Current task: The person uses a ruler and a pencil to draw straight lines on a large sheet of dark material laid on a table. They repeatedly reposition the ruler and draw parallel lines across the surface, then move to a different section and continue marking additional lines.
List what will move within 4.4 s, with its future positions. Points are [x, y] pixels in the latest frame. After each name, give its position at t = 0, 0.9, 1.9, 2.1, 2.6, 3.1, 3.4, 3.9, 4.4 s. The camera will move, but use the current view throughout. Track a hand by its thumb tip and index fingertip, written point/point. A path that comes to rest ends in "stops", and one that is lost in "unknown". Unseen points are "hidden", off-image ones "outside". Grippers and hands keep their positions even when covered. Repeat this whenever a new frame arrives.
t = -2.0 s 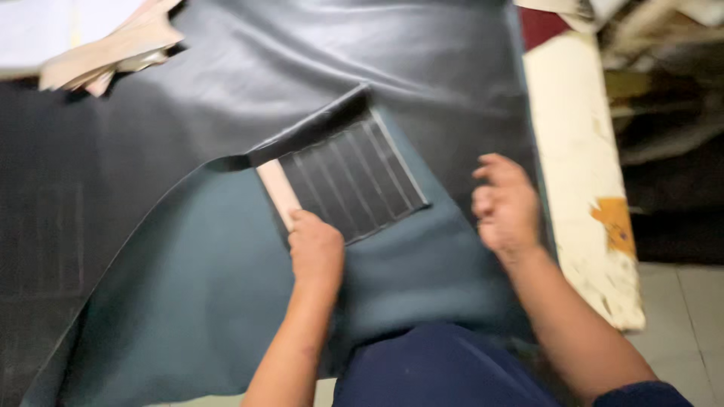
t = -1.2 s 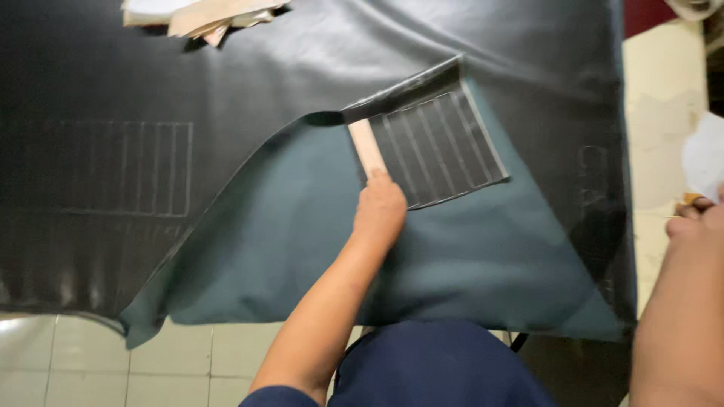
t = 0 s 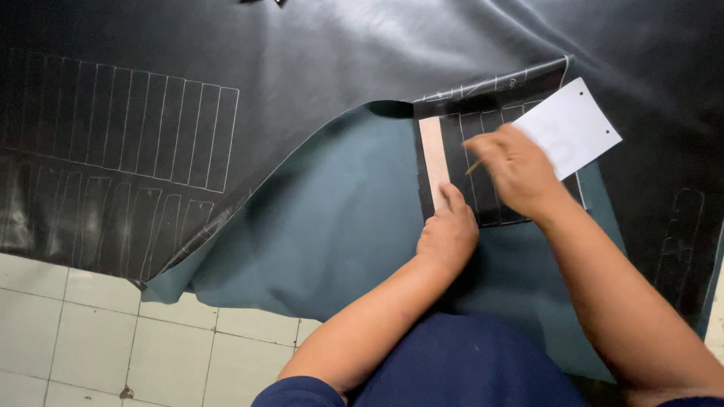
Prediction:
tan ruler strip: [437, 170] [435, 168] [434, 168] [433, 167] [433, 167] [431, 167] [431, 166] [380, 201] [381, 201]
white paper note: [557, 132] [557, 132] [557, 132] [557, 132] [557, 132] [557, 132] [557, 132] [557, 132] [535, 141]
thin yellow pencil: [475, 165] [419, 114] [445, 183] [442, 180] [444, 225] [456, 227] [514, 216] [597, 198] [615, 139]
left hand: [463, 211]/[440, 187] [446, 190]/[443, 162] [414, 166]/[432, 154] [413, 164]/[430, 153] [429, 194]/[428, 154] [429, 199]/[427, 152] [424, 198]/[437, 165] [401, 242]/[403, 210] [401, 242]/[403, 212]
right hand: [482, 146]/[473, 147] [413, 115]/[416, 112] [439, 186]/[439, 182] [438, 184]/[438, 180] [441, 233]/[440, 225] [454, 230]/[453, 223] [508, 213]/[495, 220] [581, 204]/[595, 196] [580, 136]/[608, 115]

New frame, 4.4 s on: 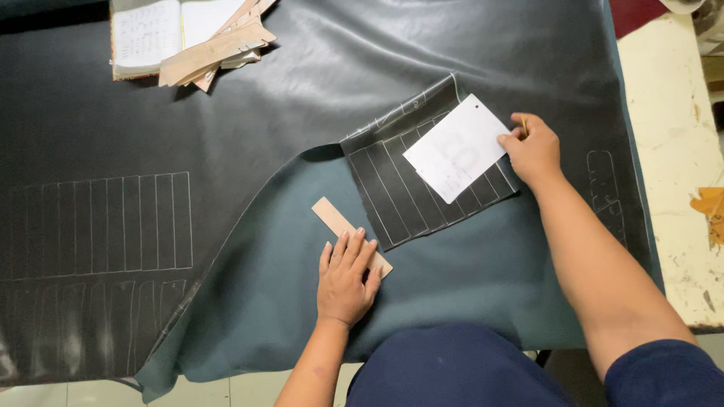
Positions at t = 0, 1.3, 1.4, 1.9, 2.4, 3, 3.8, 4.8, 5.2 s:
white paper note: [459, 148] [425, 223] stops
thin yellow pencil: [524, 127] [574, 195] [574, 194] [575, 198] [578, 194] [579, 198] stops
left hand: [378, 268]/[372, 241] [390, 280]/[389, 252] [389, 281]/[391, 254] [391, 279]/[393, 254] [392, 277]/[394, 253] [405, 276]/[396, 250] [406, 277]/[397, 249] stops
right hand: [496, 133]/[511, 109] [561, 192]/[572, 201] [561, 192]/[571, 202] [563, 194]/[573, 203] [565, 193]/[576, 203] [568, 195]/[578, 205] [568, 194]/[578, 204] [575, 195]/[587, 201] [568, 193]/[584, 197]

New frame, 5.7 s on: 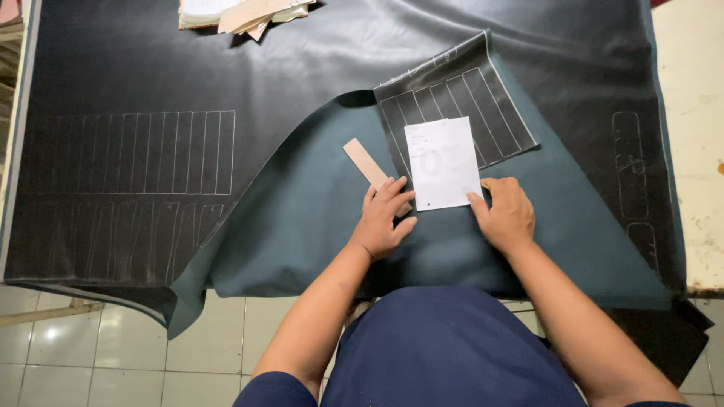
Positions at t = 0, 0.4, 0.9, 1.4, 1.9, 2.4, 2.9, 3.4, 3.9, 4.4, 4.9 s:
white paper note: [443, 163] [443, 164] [437, 169] [439, 169] [437, 169] [381, 208] [366, 219] [364, 219] [368, 220] [369, 217] [363, 220]
thin yellow pencil: [485, 183] [485, 184] [484, 186] [483, 187] [486, 187] [429, 225] [471, 162] [483, 144] [455, 149] [426, 171] [443, 176]
left hand: [413, 220]/[412, 191] [362, 236]/[353, 211] [360, 238]/[352, 213] [360, 240]/[352, 215] [361, 241]/[352, 215] [327, 225]/[361, 224] [342, 243]/[342, 232] [336, 240]/[336, 231] [339, 241]/[339, 231] [341, 241]/[341, 230] [332, 243]/[337, 234]
right hand: [472, 191]/[485, 179] [467, 198]/[481, 185] [464, 197]/[480, 185] [464, 194]/[481, 184] [467, 191]/[480, 184] [412, 242]/[411, 233] [458, 172]/[464, 155] [468, 149]/[478, 130] [443, 157]/[449, 136] [418, 183]/[418, 158] [438, 182]/[442, 166]

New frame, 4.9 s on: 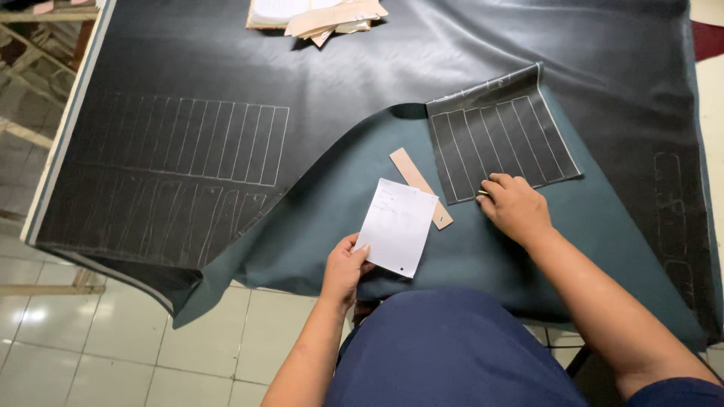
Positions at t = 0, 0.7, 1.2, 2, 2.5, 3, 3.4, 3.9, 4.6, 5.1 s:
tan ruler strip: [421, 188] [421, 188] [346, 227] [254, 246] [192, 309] [211, 363] [186, 330] [123, 233] [154, 185] [322, 156]
white paper note: [396, 227] [346, 251] [346, 257] [313, 236] [235, 294] [260, 346] [255, 303] [231, 141] [233, 56] [233, 56]
thin yellow pencil: [483, 192] [438, 204] [442, 203] [447, 202] outside outside [344, 304] [243, 111] hidden hidden
large black leather sheet with teal backing: [393, 95] [393, 95] [393, 95] [402, 97] [401, 134] [401, 141] [402, 124] stops
left hand: [366, 245]/[371, 237] [309, 246]/[309, 219] [322, 238]/[329, 232] [270, 253]/[271, 247] [196, 311]/[199, 283] [213, 371]/[227, 347] [184, 341]/[209, 323] [117, 233]/[143, 227] [158, 187]/[169, 192] [106, 141]/[105, 131]
right hand: [478, 197]/[483, 183] [435, 213]/[442, 199] [360, 266]/[363, 266] [449, 208]/[454, 204] outside outside [266, 307]/[269, 289] [225, 117]/[234, 115] [173, 167]/[184, 157] [323, 170]/[336, 172]

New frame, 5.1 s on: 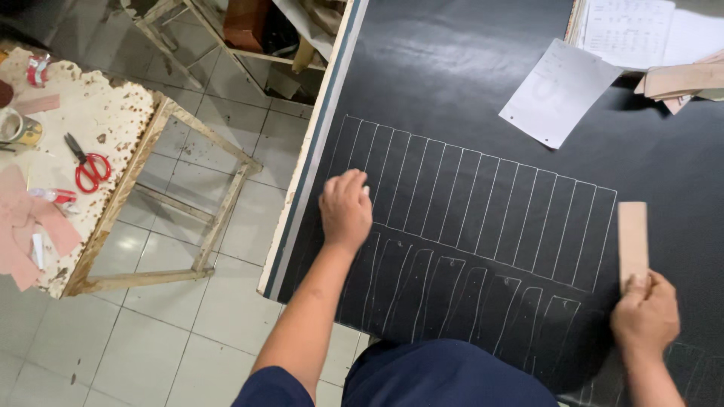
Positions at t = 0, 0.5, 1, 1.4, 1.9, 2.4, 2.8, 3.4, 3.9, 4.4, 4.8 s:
tan ruler strip: [633, 254] [631, 257] [627, 257] [624, 257] [620, 257] [616, 257] [613, 258] [616, 258] stops
left hand: [365, 191]/[364, 175] [388, 193]/[387, 174] [420, 205]/[420, 184] [448, 217]/[449, 194] [478, 235]/[483, 210] [505, 247]/[506, 216] [510, 254]/[513, 222] [546, 264]/[553, 232] stops
right hand: [636, 276]/[646, 278] [629, 278]/[629, 288] [624, 281]/[631, 283] [618, 281]/[629, 283] [616, 281]/[629, 281] [610, 280]/[625, 278] [607, 282]/[622, 278] [605, 280]/[621, 276] [590, 297]/[570, 296] [567, 301]/[555, 294] [568, 302]/[555, 296]

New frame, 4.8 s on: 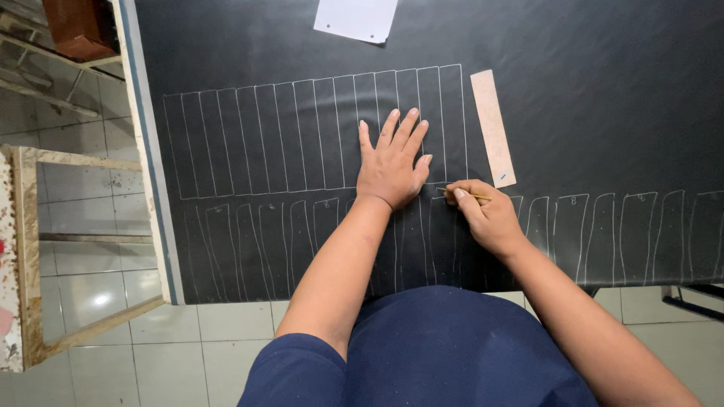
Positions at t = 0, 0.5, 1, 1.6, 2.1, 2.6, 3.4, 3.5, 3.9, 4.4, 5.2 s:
tan ruler strip: [493, 129] [492, 127] [495, 125] [479, 120] stops
thin yellow pencil: [467, 194] [506, 168] [508, 152] [504, 141] [506, 149] [505, 149] [501, 154] [501, 154] [522, 93] [493, 48] [502, 60]
left hand: [427, 159]/[424, 121] [428, 159]/[424, 121] [429, 156]/[425, 118] [450, 154]/[441, 116] [468, 158]/[468, 117] [469, 158]/[467, 118] [469, 162]/[473, 122] stops
right hand: [459, 192]/[449, 190] [510, 161]/[500, 169] [490, 166]/[517, 146] [487, 151]/[501, 138] [491, 159]/[491, 138] [490, 165]/[489, 136] [486, 178]/[488, 136] [487, 178]/[489, 135] [515, 100]/[509, 95] [488, 43]/[483, 49] [495, 63]/[495, 61]

